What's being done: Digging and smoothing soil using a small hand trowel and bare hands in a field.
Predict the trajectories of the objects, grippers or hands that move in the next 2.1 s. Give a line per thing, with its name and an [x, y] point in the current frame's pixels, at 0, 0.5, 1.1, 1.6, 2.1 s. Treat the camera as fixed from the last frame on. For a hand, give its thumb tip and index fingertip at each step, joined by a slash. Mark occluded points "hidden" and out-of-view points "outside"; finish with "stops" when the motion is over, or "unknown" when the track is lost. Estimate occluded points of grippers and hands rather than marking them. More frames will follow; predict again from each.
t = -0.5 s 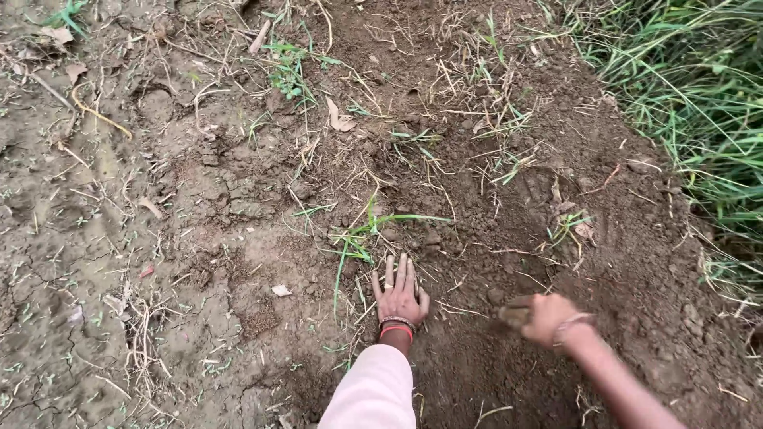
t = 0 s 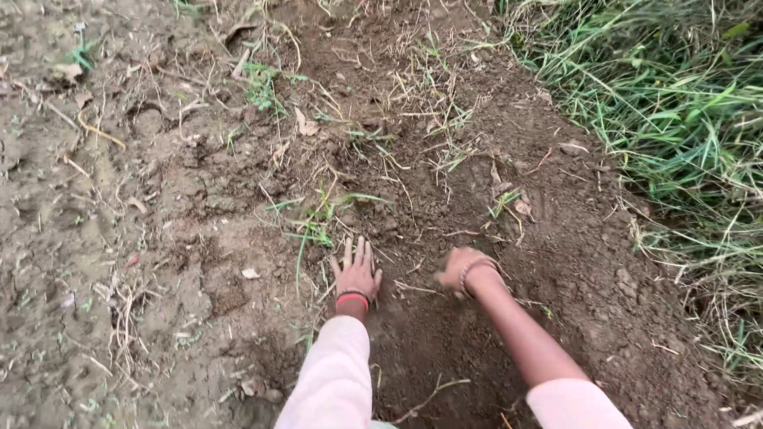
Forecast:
small hand trowel with pale wooden handle: [455, 287] [440, 289] [445, 295] [470, 236] [279, 137]
left hand: [379, 270]/[366, 240] [369, 270]/[363, 261] [408, 257]/[402, 241] [406, 249]/[386, 211] [402, 236]/[385, 206]
right hand: [437, 278]/[444, 271] [428, 276]/[434, 279] [429, 280]/[442, 275] [460, 228]/[465, 222] [369, 162]/[367, 148]

